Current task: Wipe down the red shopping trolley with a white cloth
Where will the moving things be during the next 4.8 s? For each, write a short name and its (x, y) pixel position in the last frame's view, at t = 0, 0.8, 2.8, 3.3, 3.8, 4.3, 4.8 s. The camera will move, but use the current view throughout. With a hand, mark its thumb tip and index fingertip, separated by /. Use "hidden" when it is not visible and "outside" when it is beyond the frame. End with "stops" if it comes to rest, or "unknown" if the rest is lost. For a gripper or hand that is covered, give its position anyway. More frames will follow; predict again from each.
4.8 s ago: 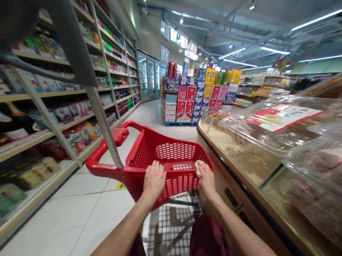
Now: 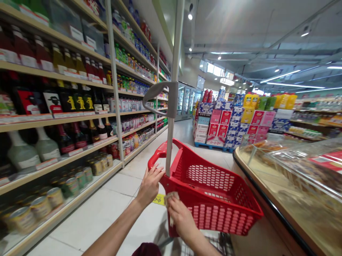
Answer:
white cloth: (172, 198) (194, 187) (233, 201) (248, 207) (230, 203) (253, 208) (247, 206)
left hand: (154, 180)/(166, 171) (182, 191)/(186, 180) (181, 188)/(188, 182) (181, 188)/(186, 181) (190, 198)/(193, 186) (192, 204)/(193, 188) (191, 204)/(193, 188)
right hand: (172, 202)/(165, 196) (201, 199)/(192, 184) (243, 219)/(235, 200) (249, 222)/(241, 203) (244, 221)/(235, 203) (252, 224)/(243, 206) (253, 218)/(243, 202)

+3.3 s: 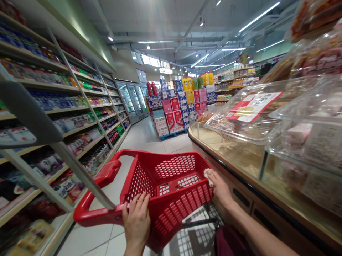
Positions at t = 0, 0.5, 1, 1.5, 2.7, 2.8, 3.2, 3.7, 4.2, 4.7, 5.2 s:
white cloth: (208, 176) (196, 182) (211, 174) (208, 175) (206, 178) (194, 183) (195, 183) (209, 176) (194, 184) (208, 175) (194, 183)
left hand: (146, 206)/(150, 194) (160, 208)/(159, 194) (164, 212)/(160, 195) (164, 211)/(160, 194) (164, 214)/(159, 195) (164, 214)/(159, 195) (164, 214)/(160, 196) (165, 214)/(160, 195) (166, 214)/(160, 195) (168, 214)/(164, 195) (169, 214)/(163, 196)
right hand: (212, 187)/(203, 176) (209, 189)/(199, 179) (214, 187)/(205, 177) (214, 181)/(204, 174) (212, 187)/(202, 176) (207, 189)/(197, 179) (209, 190)/(197, 178) (211, 189)/(201, 178) (208, 191)/(198, 180) (210, 189)/(200, 177) (207, 190)/(195, 180)

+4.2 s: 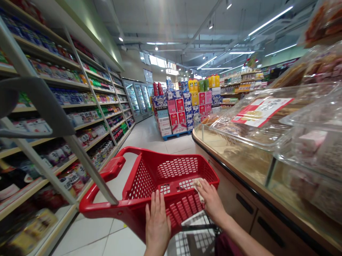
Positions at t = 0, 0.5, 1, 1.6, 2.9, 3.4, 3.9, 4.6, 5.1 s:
white cloth: (197, 186) (211, 178) (196, 185) (210, 179) (194, 188) (200, 181) (183, 190) (181, 190) (165, 198)
left hand: (167, 213)/(162, 194) (170, 214)/(166, 195) (170, 214)/(166, 195) (170, 214)/(166, 195) (169, 215)/(166, 196) (168, 216)/(167, 196) (168, 215)/(167, 196) (167, 216)/(167, 197) (157, 217)/(157, 199)
right hand: (211, 194)/(201, 182) (213, 192)/(204, 180) (210, 194)/(198, 182) (213, 191)/(203, 179) (209, 198)/(196, 185) (204, 194)/(192, 182) (194, 198)/(182, 187) (190, 199)/(178, 188) (176, 206)/(165, 193)

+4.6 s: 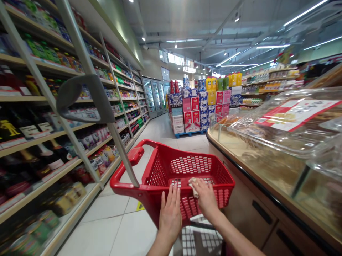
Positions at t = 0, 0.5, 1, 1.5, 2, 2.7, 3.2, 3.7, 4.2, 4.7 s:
white cloth: (193, 186) (178, 190) (107, 137) (120, 149) (153, 208) (179, 202) (199, 204) (204, 193) (216, 185) (226, 189)
left hand: (179, 206)/(180, 189) (171, 205)/(171, 189) (129, 200)/(130, 183) (124, 201)/(134, 183) (126, 199)/(135, 183) (158, 204)/(162, 186) (171, 201)/(172, 183) (181, 201)/(183, 184) (188, 201)/(190, 184) (189, 202)/(191, 184)
right hand: (202, 195)/(190, 182) (188, 199)/(178, 185) (118, 150)/(105, 139) (121, 174)/(111, 170) (150, 219)/(145, 215) (175, 211)/(170, 207) (196, 210)/(189, 205) (206, 204)/(199, 197) (219, 199)/(212, 190) (224, 196)/(220, 186)

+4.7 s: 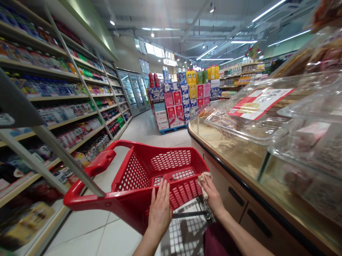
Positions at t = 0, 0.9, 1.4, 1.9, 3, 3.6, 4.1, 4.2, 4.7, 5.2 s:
white cloth: (204, 181) (202, 174) (186, 181) (198, 176) (202, 176) (203, 175) (200, 175) (200, 174) (197, 178) (195, 175)
left hand: (168, 202)/(169, 183) (165, 204)/(168, 185) (167, 206)/(168, 186) (166, 207)/(168, 187) (162, 203)/(162, 185) (164, 203)/(164, 185) stops
right hand: (203, 189)/(199, 179) (199, 177)/(193, 168) (195, 183)/(189, 175) (200, 183)/(192, 176) (205, 182)/(195, 174) (204, 183)/(195, 175) unknown

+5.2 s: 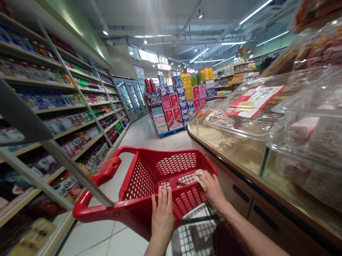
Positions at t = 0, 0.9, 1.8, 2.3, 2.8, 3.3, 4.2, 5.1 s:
white cloth: (200, 177) (193, 184) (202, 177) (180, 184) (155, 194) (144, 194) (130, 196) (162, 186)
left hand: (173, 208)/(171, 189) (174, 208)/(170, 190) (174, 209)/(171, 191) (188, 193)/(187, 182) (157, 199)/(160, 192) (151, 199)/(152, 191) (133, 203)/(138, 192) (165, 194)/(165, 187)
right hand: (207, 188)/(198, 177) (204, 190)/(195, 179) (202, 190)/(195, 178) (186, 190)/(184, 177) (186, 193)/(184, 180) (192, 191)/(191, 180) (195, 191)/(192, 180) (196, 189)/(192, 180)

